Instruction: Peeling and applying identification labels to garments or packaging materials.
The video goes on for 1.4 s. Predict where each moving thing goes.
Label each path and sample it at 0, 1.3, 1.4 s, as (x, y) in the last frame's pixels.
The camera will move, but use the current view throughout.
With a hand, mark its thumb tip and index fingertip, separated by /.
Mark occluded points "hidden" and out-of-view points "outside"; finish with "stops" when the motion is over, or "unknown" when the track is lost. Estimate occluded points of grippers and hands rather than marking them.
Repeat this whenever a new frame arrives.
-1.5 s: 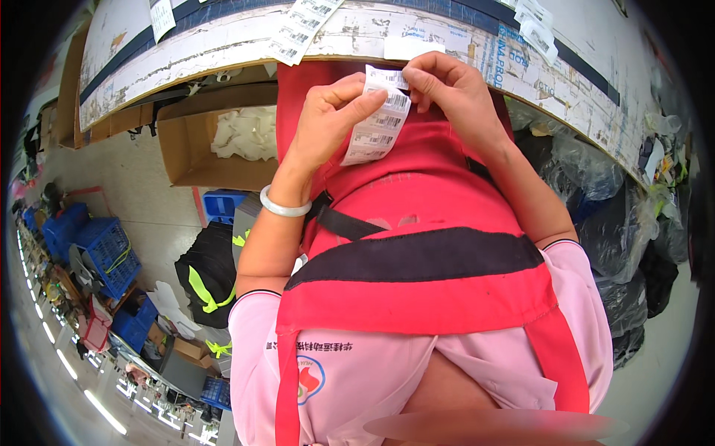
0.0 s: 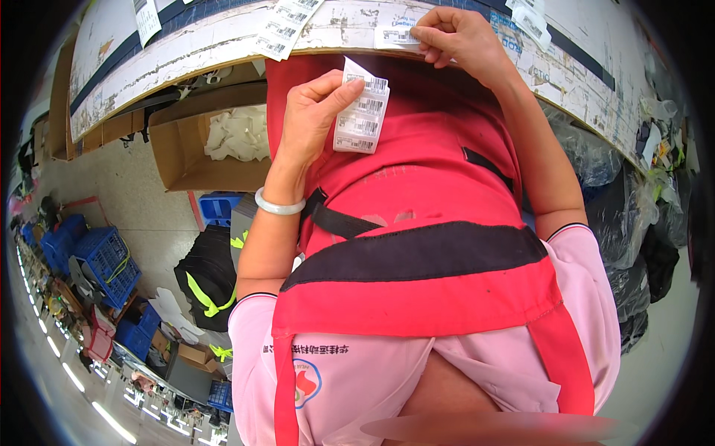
single white barcode label: (398, 36) (525, 25) (524, 23)
right hand: (420, 29)/(420, 36) (533, 31)/(540, 36) (532, 32)/(542, 38)

